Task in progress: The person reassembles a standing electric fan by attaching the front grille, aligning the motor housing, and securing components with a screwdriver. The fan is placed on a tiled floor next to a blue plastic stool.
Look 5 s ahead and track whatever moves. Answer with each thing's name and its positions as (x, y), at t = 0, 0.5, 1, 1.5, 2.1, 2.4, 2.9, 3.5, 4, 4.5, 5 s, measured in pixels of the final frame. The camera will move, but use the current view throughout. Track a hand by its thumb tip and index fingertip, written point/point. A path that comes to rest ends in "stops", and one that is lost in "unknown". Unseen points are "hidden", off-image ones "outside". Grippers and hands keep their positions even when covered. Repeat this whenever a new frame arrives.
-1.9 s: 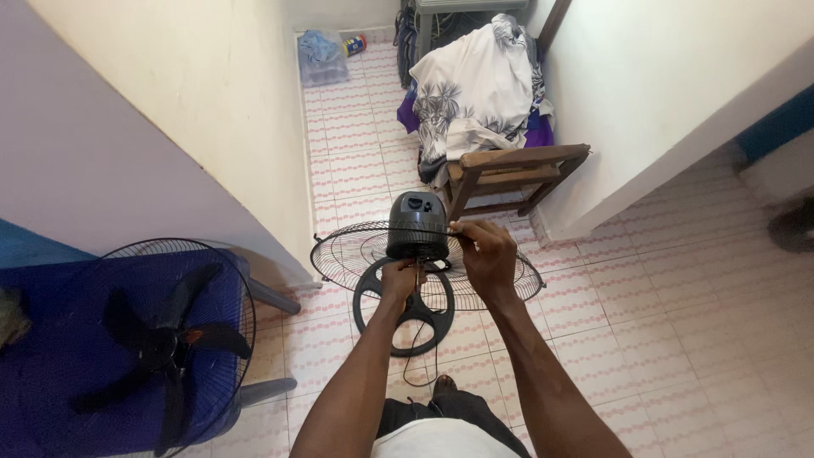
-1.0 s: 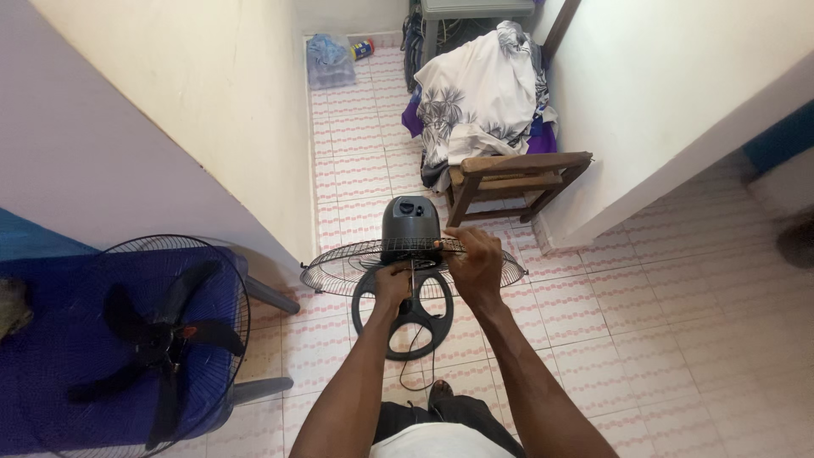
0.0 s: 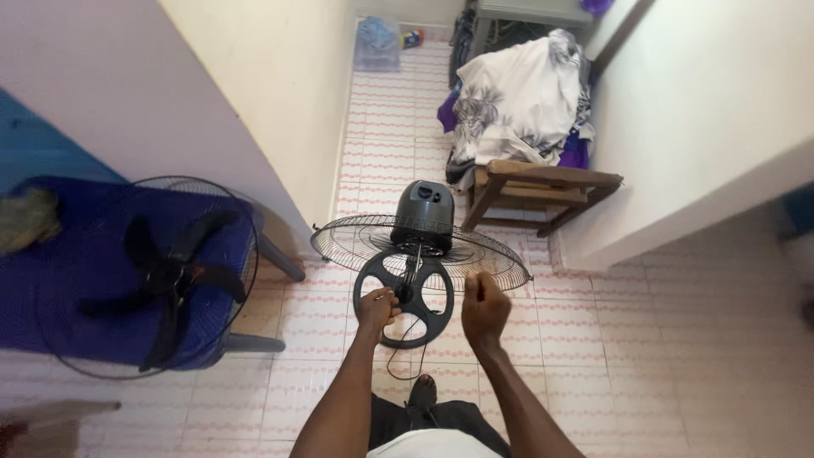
left hand: (389, 294)/(389, 291) (348, 341)/(354, 341) (171, 415)/(182, 413) (35, 439)/(50, 434) outside outside outside outside outside outside outside
right hand: (470, 275)/(470, 291) (358, 352)/(362, 356) (174, 424)/(186, 420) (53, 443)/(68, 431) outside outside outside outside outside outside outside

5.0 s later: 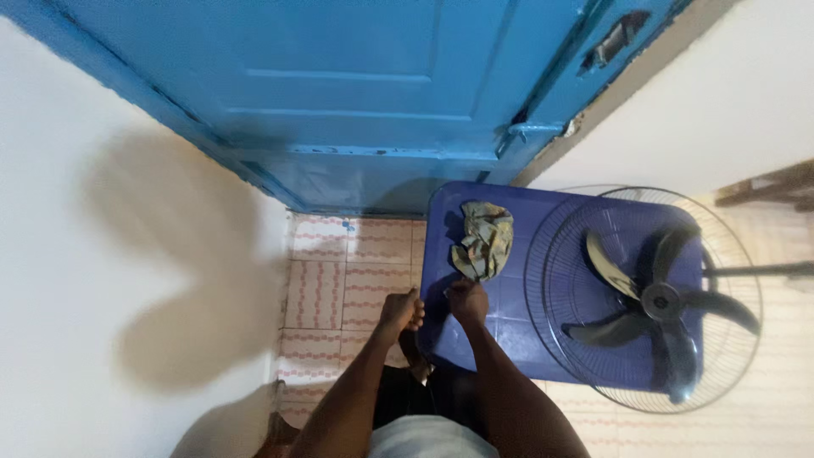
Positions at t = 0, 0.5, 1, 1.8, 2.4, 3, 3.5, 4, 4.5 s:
bunch of small silver screws: (443, 296) (445, 296) (433, 303) (449, 293) (424, 305) (396, 317) (408, 313) hidden hidden
left hand: (415, 287)/(420, 307) (417, 286)/(423, 307) (427, 275)/(429, 306) (410, 285)/(416, 314) (407, 284)/(415, 311) (391, 289)/(413, 312) (397, 287)/(416, 307) (491, 313)/(498, 335) (640, 432)/(619, 440)
right hand: (447, 291)/(453, 286) (455, 289)/(458, 290) (445, 299)/(439, 301) (451, 294)/(453, 296) (432, 295)/(434, 303) (451, 292)/(451, 287) (417, 309)/(418, 316) (504, 328)/(485, 333) (611, 422)/(599, 413)

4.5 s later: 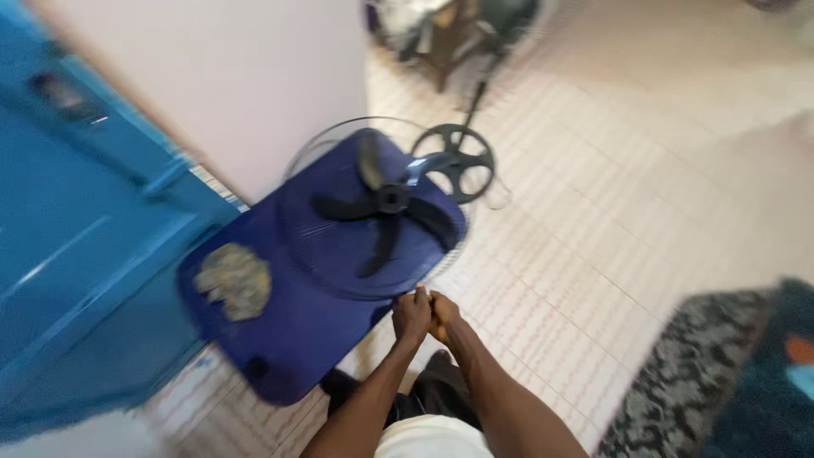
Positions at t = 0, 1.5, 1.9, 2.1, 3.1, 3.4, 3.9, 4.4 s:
black wire rear fan grille: (490, 28) (490, 28) (490, 28) (490, 28) (527, 23) (527, 23) (523, 41) (521, 42)
bunch of small silver screws: hidden (617, 143) (603, 74) (593, 67) (567, 33) (558, 29) hidden hidden
left hand: (422, 284)/(427, 300) (630, 130)/(630, 126) (619, 53)/(613, 53) (603, 28)/(596, 33) outside outside outside outside
right hand: (430, 291)/(418, 294) (612, 141)/(601, 141) (590, 71)/(584, 76) (587, 52)/(579, 61) (558, 19)/(554, 23) (552, 15)/(546, 23) (548, 13)/(543, 14) (547, 8)/(541, 13)

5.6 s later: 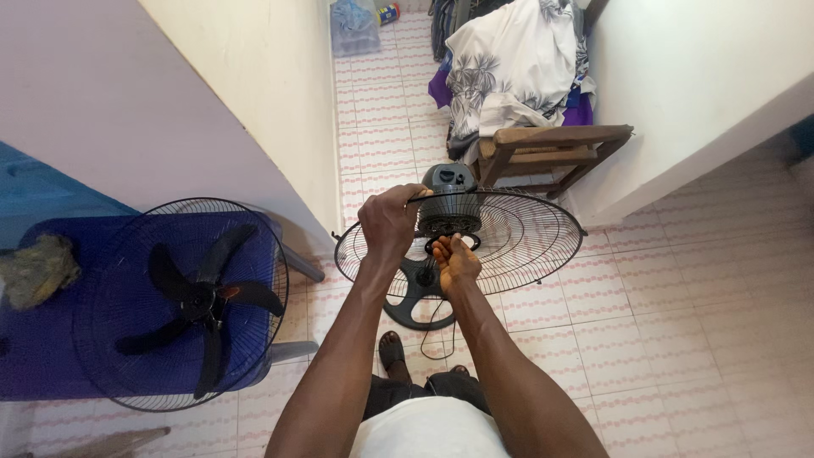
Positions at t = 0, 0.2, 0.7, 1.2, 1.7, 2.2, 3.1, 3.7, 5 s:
black wire rear fan grille: (459, 242) (457, 235) (463, 233) (460, 230) (459, 231) (459, 232) (466, 264) (466, 288) (454, 228)
left hand: (425, 190)/(424, 188) (426, 185)/(426, 184) (429, 180)/(429, 180) (429, 184)/(433, 181) (428, 186)/(431, 182) (434, 185)/(433, 184) (443, 229)/(436, 225) (437, 269)/(429, 265) (416, 175)/(413, 173)
right hand: (457, 235)/(451, 237) (452, 232)/(449, 230) (458, 226)/(455, 227) (456, 226)/(453, 227) (454, 228)/(451, 229) (457, 228)/(452, 230) (460, 258)/(457, 263) (461, 278)/(457, 281) (454, 225)/(450, 229)

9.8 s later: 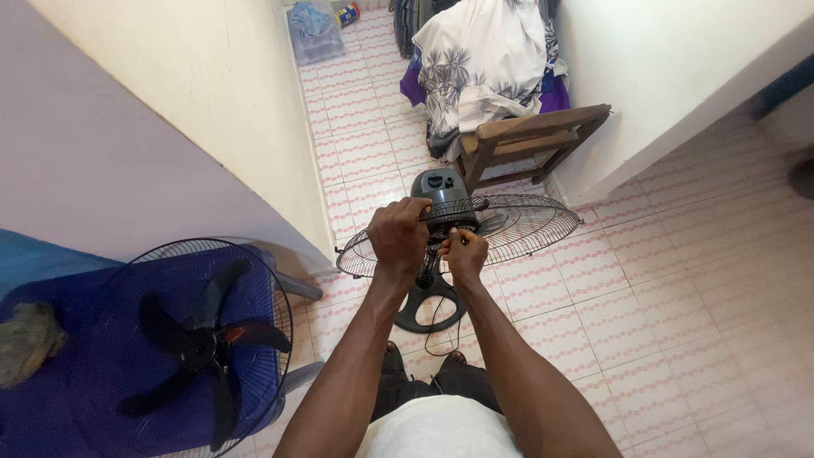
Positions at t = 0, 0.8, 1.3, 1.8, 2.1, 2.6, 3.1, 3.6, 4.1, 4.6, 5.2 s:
black wire rear fan grille: (459, 234) (456, 235) (452, 239) (468, 242) (470, 240) (464, 241) (464, 241) (464, 238) (465, 242) (460, 254) (459, 247)
left hand: (415, 216)/(425, 202) (414, 223)/(432, 207) (416, 220)/(428, 219) (437, 207)/(439, 180) (444, 224)/(457, 187) (449, 221)/(455, 191) (447, 221)/(456, 191) (445, 221)/(454, 191) (450, 229)/(459, 189) (436, 241)/(463, 190) (441, 234)/(457, 213)
right hand: (451, 229)/(448, 232) (454, 234)/(449, 236) (453, 241)/(449, 244) (452, 238)/(449, 241) (457, 236)/(451, 239) (459, 240)/(453, 244) (457, 238)/(453, 242) (456, 237)/(450, 242) (460, 239)/(454, 242) (454, 246)/(449, 248) (459, 241)/(453, 243)

